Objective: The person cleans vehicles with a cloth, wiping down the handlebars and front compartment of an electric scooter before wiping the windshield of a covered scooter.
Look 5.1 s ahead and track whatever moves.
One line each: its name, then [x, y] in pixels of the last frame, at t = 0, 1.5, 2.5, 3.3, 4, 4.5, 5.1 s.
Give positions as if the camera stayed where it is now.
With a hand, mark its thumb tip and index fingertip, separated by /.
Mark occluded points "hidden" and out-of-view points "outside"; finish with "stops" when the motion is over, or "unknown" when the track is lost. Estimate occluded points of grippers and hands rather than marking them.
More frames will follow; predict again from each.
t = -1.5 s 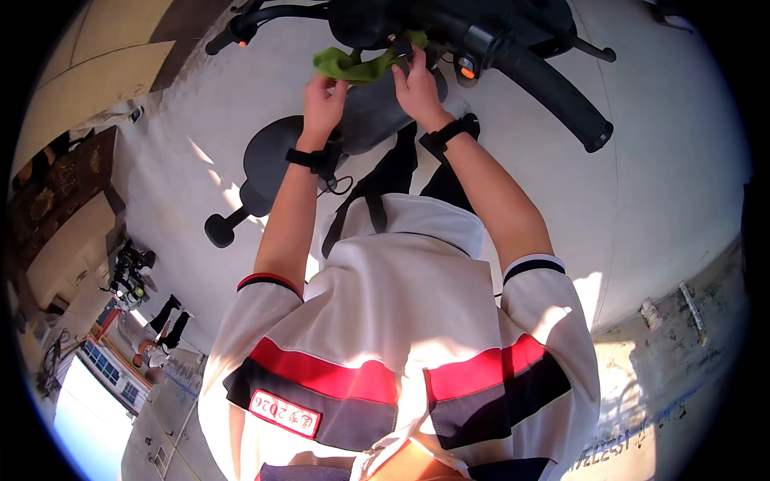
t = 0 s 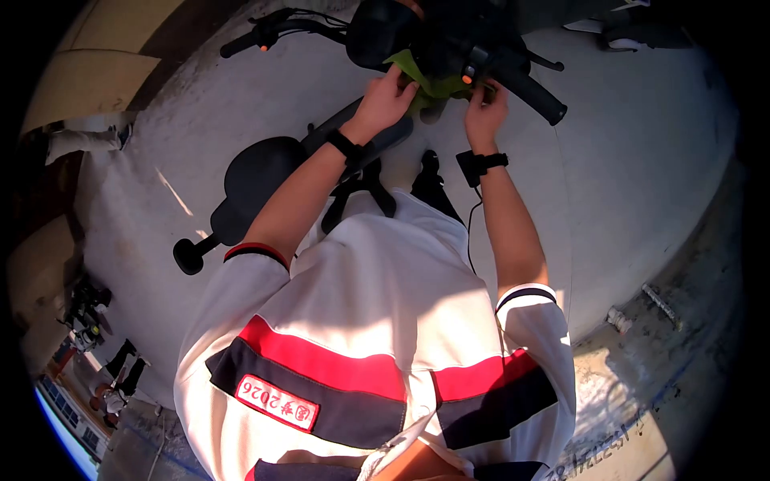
green cleaning cloth: [433, 83] [450, 68] [451, 57] [407, 79] [382, 83] [424, 73] [489, 84]
left hand: [417, 86]/[410, 67] [447, 76]/[407, 48] [442, 59]/[459, 31] [357, 92]/[356, 76] [348, 101]/[348, 86] [400, 63]/[402, 48] [433, 77]/[436, 67]
right hand: [479, 84]/[485, 79] [485, 89]/[484, 83] [474, 91]/[482, 81] [467, 74]/[472, 68] [429, 62]/[439, 50] [468, 88]/[474, 79] [515, 87]/[517, 78]

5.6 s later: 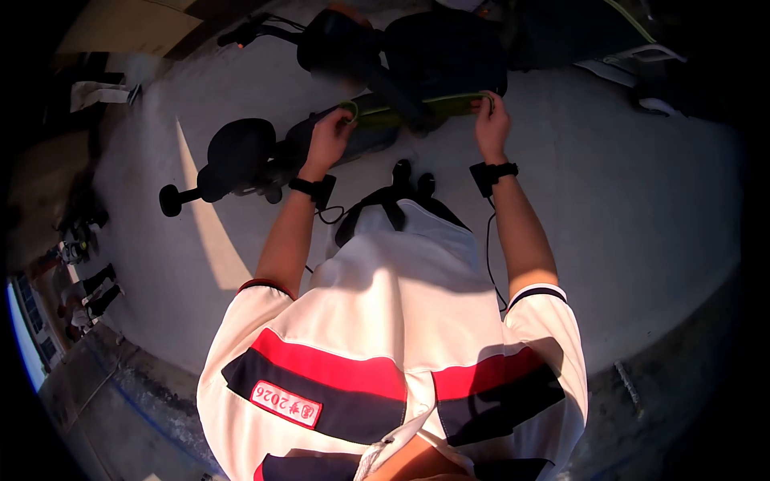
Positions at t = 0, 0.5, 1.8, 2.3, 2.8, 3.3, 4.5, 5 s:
green cleaning cloth: [421, 109] [468, 106] [462, 88] [461, 84] [457, 65] [448, 60] stops
left hand: [354, 125]/[349, 117] [400, 119]/[401, 107] [443, 115]/[437, 101] [439, 114]/[435, 100] [451, 84]/[436, 69] [460, 89]/[445, 73] [461, 97]/[447, 75] [476, 97]/[466, 80]
right hand: [483, 100]/[481, 93] [538, 109]/[536, 104] [491, 90]/[484, 71] [484, 75]/[478, 54] [474, 49]/[466, 31] [455, 45]/[444, 24] [449, 37]/[438, 25] [449, 51]/[432, 33]

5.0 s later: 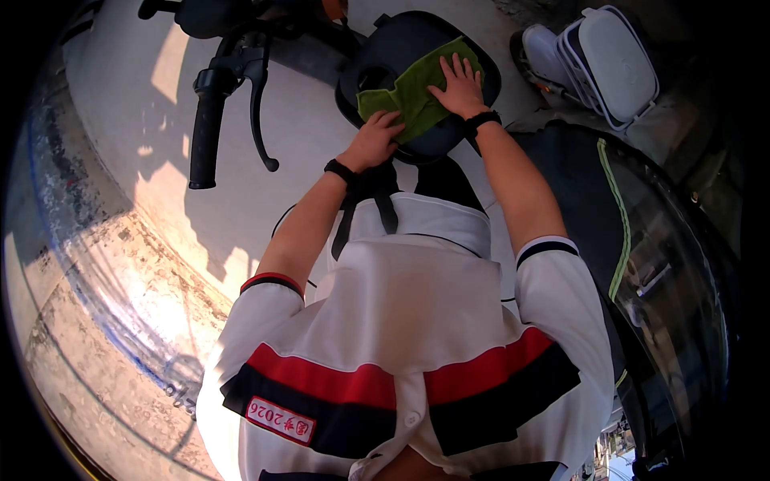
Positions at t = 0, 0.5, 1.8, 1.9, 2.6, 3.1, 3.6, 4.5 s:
green cleaning cloth: [419, 91] [439, 109] [406, 93] [404, 91] [391, 80] [398, 80] [385, 85] [389, 92]
left hand: [393, 146]/[404, 125] [414, 149]/[425, 142] [371, 124]/[375, 102] [371, 123]/[375, 101] [371, 120]/[375, 102] [369, 110]/[368, 88] [367, 111]/[364, 88] [369, 118]/[368, 93]
right hand: [432, 86]/[443, 57] [455, 107]/[475, 82] [429, 73]/[462, 52] [428, 68]/[460, 48] [391, 51]/[386, 31] [415, 44]/[436, 24] [379, 66]/[369, 49] [401, 89]/[405, 61]

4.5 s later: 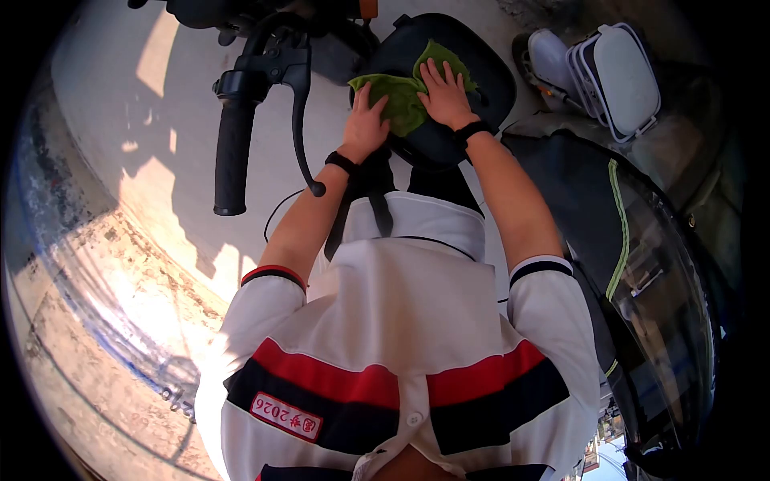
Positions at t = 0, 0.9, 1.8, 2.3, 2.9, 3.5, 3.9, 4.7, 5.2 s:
green cleaning cloth: [408, 96] [448, 124] [458, 129] [454, 137] [429, 134] [418, 131] [432, 143] [437, 144] [410, 136]
left hand: [386, 122]/[387, 96] [415, 147]/[427, 130] [438, 141]/[441, 113] [437, 153]/[442, 119] [400, 141]/[409, 109] [389, 124]/[383, 94] [418, 150]/[427, 123] [404, 150]/[406, 139] [364, 137]/[358, 123]
right hand: [420, 94]/[424, 65] [467, 130]/[494, 107] [478, 109]/[506, 89] [468, 132]/[503, 104] [443, 150]/[464, 126] [448, 163]/[453, 153] [454, 160]/[462, 147] [451, 139]/[457, 121] [430, 137]/[449, 115]

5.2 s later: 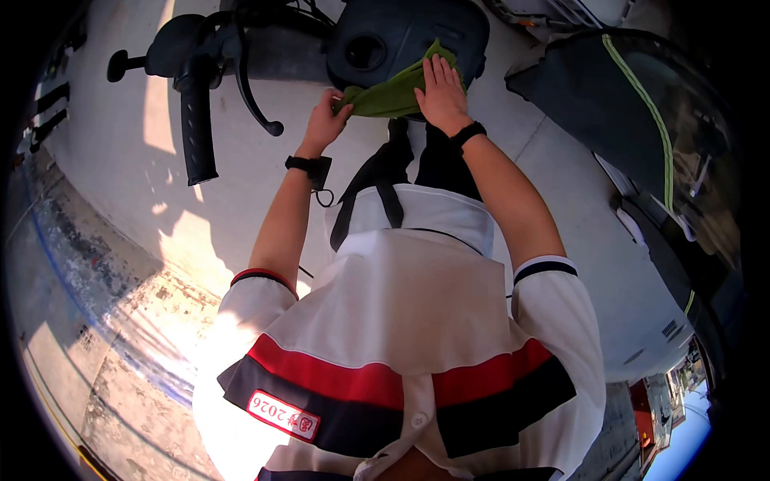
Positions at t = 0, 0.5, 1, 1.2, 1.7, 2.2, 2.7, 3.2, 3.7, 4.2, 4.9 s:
green cleaning cloth: [397, 93] [395, 95] [383, 96] [375, 92] [385, 87] [380, 88] [402, 104] [412, 111] [431, 114] [462, 107] [452, 101]
left hand: [351, 108]/[341, 98] [336, 93]/[330, 80] [319, 88]/[315, 78] [318, 81]/[311, 73] [339, 77]/[317, 65] [345, 90]/[325, 72] [359, 104]/[354, 83] [372, 112]/[373, 98] [390, 122]/[395, 107] [431, 135]/[439, 116] [409, 129]/[402, 118]
right hand: [418, 88]/[428, 60] [439, 111]/[442, 85] [440, 100]/[441, 85] [431, 103]/[431, 93] [435, 91]/[437, 76] [431, 100]/[429, 89] [454, 132]/[453, 121] [461, 113]/[463, 106] [479, 109]/[478, 99] [502, 93]/[504, 87] [492, 56]/[493, 48]

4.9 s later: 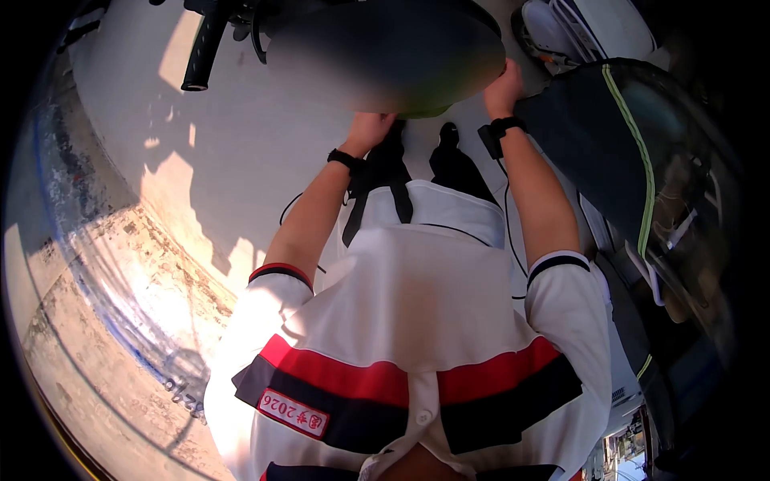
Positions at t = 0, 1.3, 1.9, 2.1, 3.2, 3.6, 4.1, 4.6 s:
green cleaning cloth: [442, 96] [436, 87] [436, 81] [438, 77] [402, 44] [391, 56] [412, 88] [450, 106]
left hand: [394, 112]/[391, 101] [410, 99]/[408, 72] [415, 72]/[407, 41] [421, 63]/[413, 31] [367, 51]/[350, 28] [354, 72]/[349, 56] [363, 75]/[362, 67] [413, 102]/[426, 85]
right hand: [493, 66]/[496, 59] [464, 69]/[477, 51] [460, 94]/[459, 77] [459, 95]/[459, 76] [435, 91]/[436, 71] [436, 101]/[432, 87] [469, 128]/[468, 116] [476, 136]/[477, 119]

